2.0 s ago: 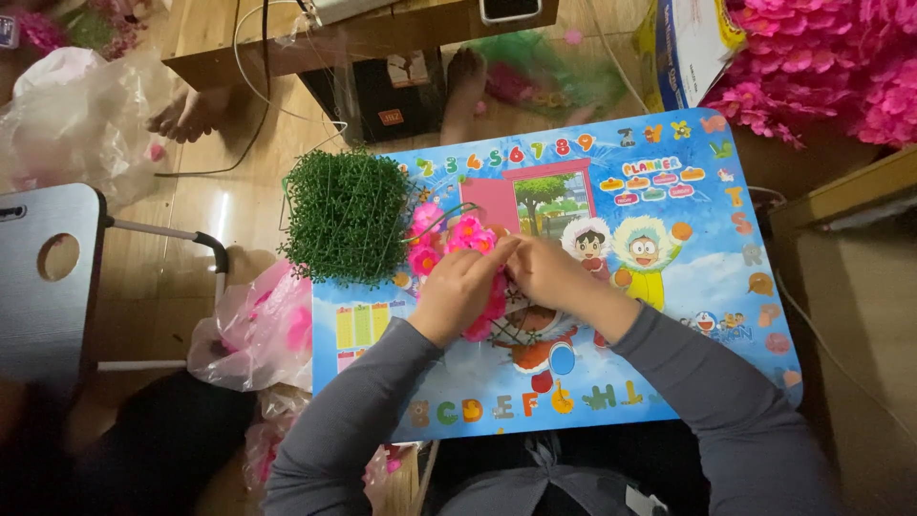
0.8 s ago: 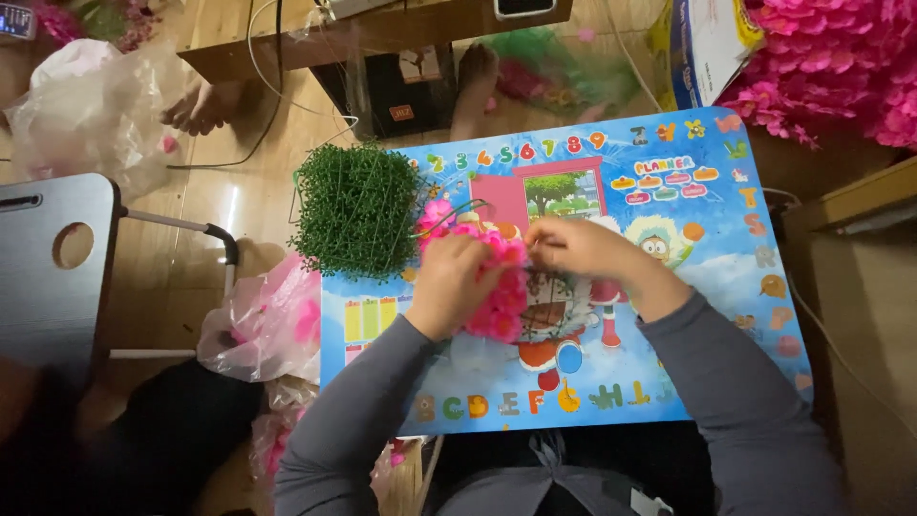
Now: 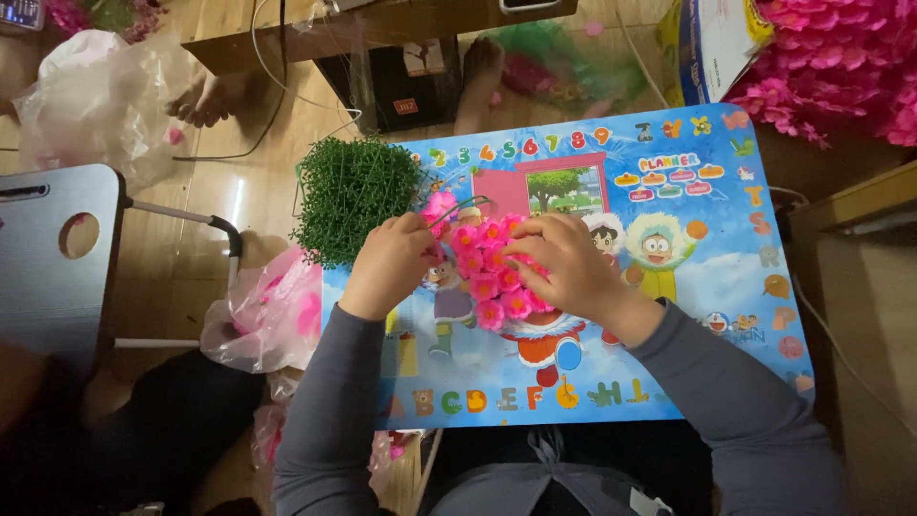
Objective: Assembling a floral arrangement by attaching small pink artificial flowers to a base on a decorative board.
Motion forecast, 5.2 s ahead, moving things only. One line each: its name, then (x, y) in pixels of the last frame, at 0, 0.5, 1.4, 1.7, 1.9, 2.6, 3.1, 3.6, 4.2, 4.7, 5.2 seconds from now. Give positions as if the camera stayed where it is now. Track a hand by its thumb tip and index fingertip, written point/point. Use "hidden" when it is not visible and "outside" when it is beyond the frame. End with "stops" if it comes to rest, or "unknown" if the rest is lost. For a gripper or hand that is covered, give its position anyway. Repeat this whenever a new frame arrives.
green plastic grid with pink flowers: (507, 271) (513, 273) (520, 273) (522, 279) (520, 282) (511, 285) (503, 278) (500, 281) stops
small pink artificial flower: (434, 255) (494, 280) (495, 247) (521, 235) (519, 234) (517, 240) (519, 243) (517, 242) (525, 241) hidden hidden
small pink artificial flower: (437, 218) (437, 218) (437, 218) (437, 218) (437, 218) (437, 218) (437, 218) (437, 218) (433, 223) (455, 229) (448, 233)
left hand: (432, 262)/(433, 253) (495, 288)/(489, 275) (501, 255)/(492, 245) (519, 249)/(515, 238) (508, 247)/(510, 237) (510, 256)/(506, 247) (509, 254)/(513, 255) (510, 252)/(511, 231) (422, 221)/(418, 215) (461, 231)/(460, 225) (439, 229)/(436, 228)
right hand: (512, 264)/(505, 252) (501, 279)/(500, 275) (554, 224)/(560, 193) (531, 245)/(538, 219) (533, 245)/(540, 226) (531, 257)/(524, 240) (523, 262)/(520, 245) (530, 248)/(522, 240) (535, 244)/(528, 224) (515, 256)/(505, 236) (509, 263)/(500, 243)

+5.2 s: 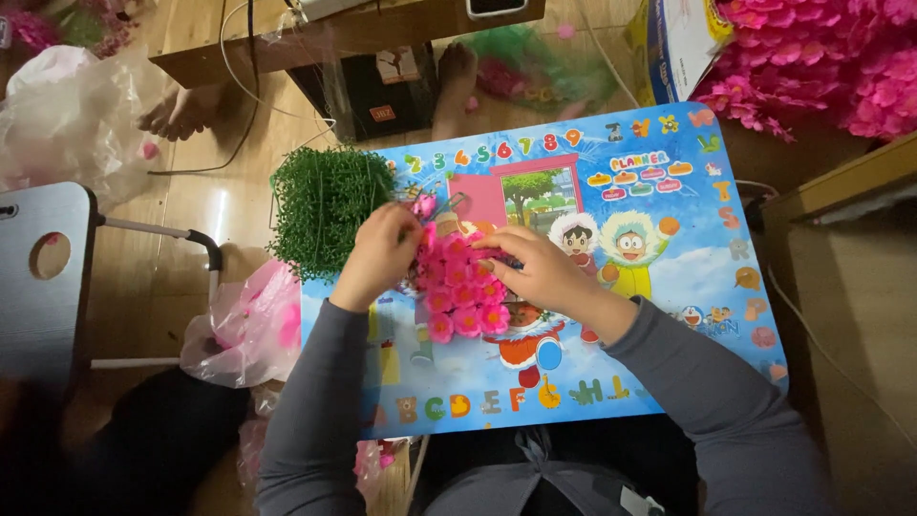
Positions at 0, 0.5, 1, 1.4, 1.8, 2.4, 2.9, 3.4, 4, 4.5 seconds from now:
small pink artificial flower: (426, 238) (323, 236) (367, 222) (379, 220) (480, 258) (487, 263) (485, 268) (486, 265) (492, 273) (489, 280)
left hand: (417, 234)/(415, 234) (316, 238)/(311, 242) (355, 223)/(364, 224) (366, 214)/(370, 222) (472, 263)/(472, 265) (494, 278)/(487, 252) (488, 278)/(480, 269) (487, 271)/(483, 262) (486, 280)/(485, 271) (483, 291)/(485, 288)
right hand: (486, 265)/(477, 246) (486, 264)/(476, 249) (489, 263)/(481, 249) (492, 254)/(484, 242) (491, 260)/(492, 267) (503, 262)/(501, 267) (523, 288)/(529, 264) (517, 265)/(533, 235) (507, 276)/(524, 248) (497, 296)/(512, 261)

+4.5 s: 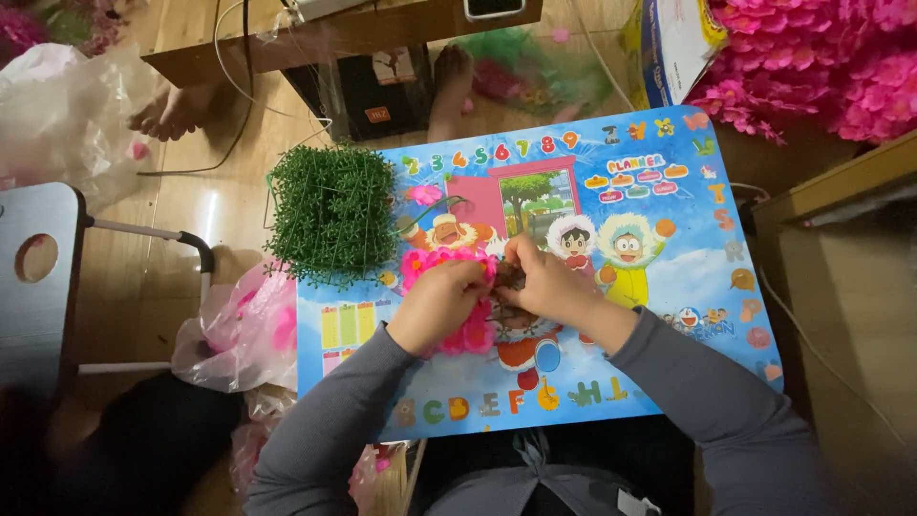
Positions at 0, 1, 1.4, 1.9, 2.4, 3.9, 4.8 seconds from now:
small pink artificial flower: (424, 195) (424, 195) (427, 186) (487, 258) (492, 279) (494, 286) (492, 290)
left hand: (480, 291)/(482, 288) (475, 282)/(475, 269) (415, 217)/(436, 193) (473, 259)/(477, 246) (482, 272)/(480, 261) (485, 296)/(483, 288) (483, 289)/(484, 283)
right hand: (493, 296)/(509, 261) (494, 292)/(505, 260) (507, 286)/(510, 248) (515, 249)/(505, 244) (496, 276)/(494, 263) (520, 310)/(522, 288) (497, 296)/(491, 279)

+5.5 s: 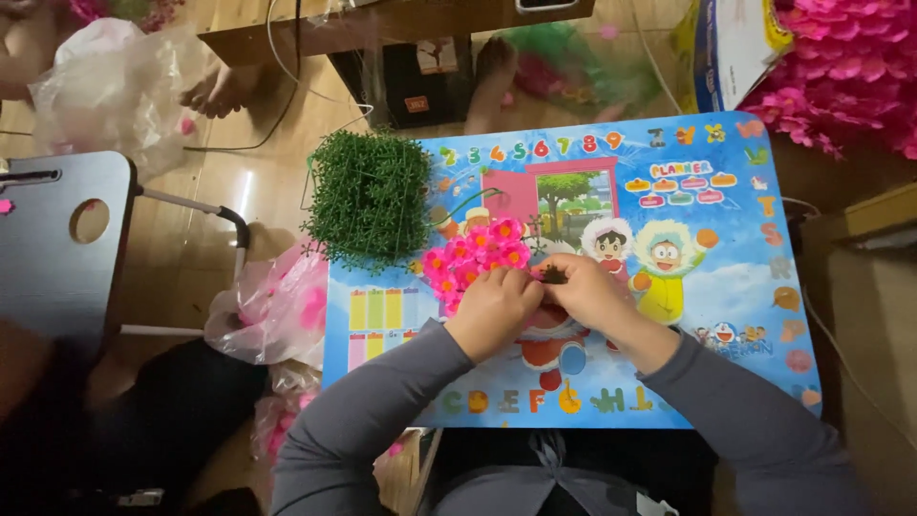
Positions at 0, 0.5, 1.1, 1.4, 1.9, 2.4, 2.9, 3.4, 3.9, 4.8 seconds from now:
green plastic grid with pink flowers: (484, 272) (485, 270) (495, 280) (493, 282) (504, 274) (504, 274) (479, 284) (500, 322) stops
handful of pink artificial flowers: hidden hidden hidden hidden hidden (283, 414) (233, 426) (421, 275) (434, 296) (433, 299)
left hand: (531, 290)/(529, 289) (521, 278)/(518, 278) (392, 291)/(381, 276) (239, 405)/(232, 401) (284, 411)/(276, 390) (288, 417)/(288, 404) (234, 428)/(234, 411) (425, 270)/(436, 248) (452, 272)/(449, 257) (441, 266)/(446, 256)
right hand: (531, 291)/(530, 277) (541, 288)/(531, 275) (539, 277)/(538, 264) (536, 273)/(548, 257) (551, 255)/(570, 223) (544, 252)/(558, 218) (476, 343)/(457, 298) (477, 354)/(488, 325) (489, 331)/(483, 294) (478, 346)/(470, 303)

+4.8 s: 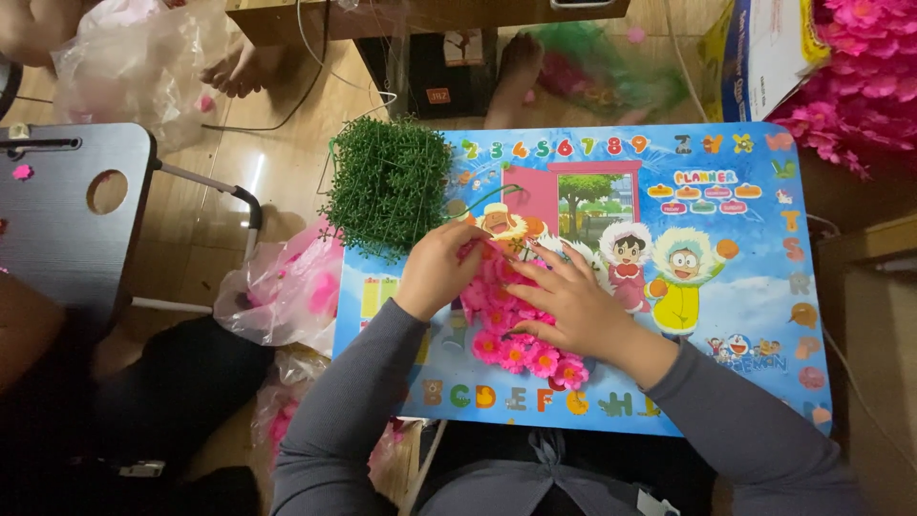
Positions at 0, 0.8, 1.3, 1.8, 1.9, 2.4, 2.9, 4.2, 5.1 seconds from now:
handful of pink artificial flowers: (474, 280) (475, 323) stops
small pink artificial flower: (473, 252) (473, 245) (464, 239) (487, 222) (497, 220) (519, 247) (518, 245) (521, 261) (518, 252)
left hand: (479, 249)/(485, 239) (461, 249)/(464, 237) (454, 242)/(456, 228) (467, 265)/(473, 216) (466, 262)/(474, 213) (518, 253)/(520, 240) (518, 253)/(516, 237) (523, 269)/(520, 255) (515, 263)/(505, 254)
right hand: (513, 331)/(506, 288) (496, 272)/(499, 253) (494, 255)/(492, 236) (503, 237)/(498, 224) (511, 231)/(509, 218) (552, 250)/(551, 221) (533, 264)/(532, 242) (526, 271)/(530, 252) (534, 261)/(524, 244)

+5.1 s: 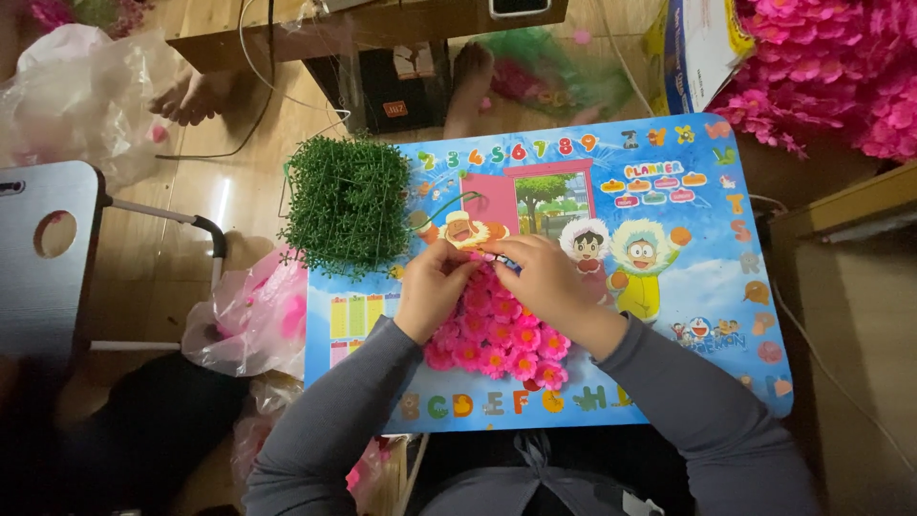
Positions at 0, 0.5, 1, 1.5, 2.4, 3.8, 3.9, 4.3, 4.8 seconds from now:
small pink artificial flower: (481, 258) (483, 261) (488, 258) (491, 259) (484, 260) (477, 238) stops
left hand: (480, 269)/(470, 261) (479, 270)/(474, 263) (482, 268)/(476, 259) (480, 261)/(475, 235) (451, 290)/(455, 265) (491, 280)/(485, 257) (488, 280)/(481, 260) (489, 279)/(481, 268) (483, 268)/(478, 261)
right hand: (497, 265)/(486, 250) (497, 268)/(485, 252) (497, 275)/(491, 260) (502, 271)/(493, 243) (495, 273)/(489, 245) (493, 263)/(499, 266) (497, 260)/(499, 259) (510, 262)/(508, 246) (505, 268)/(501, 245)

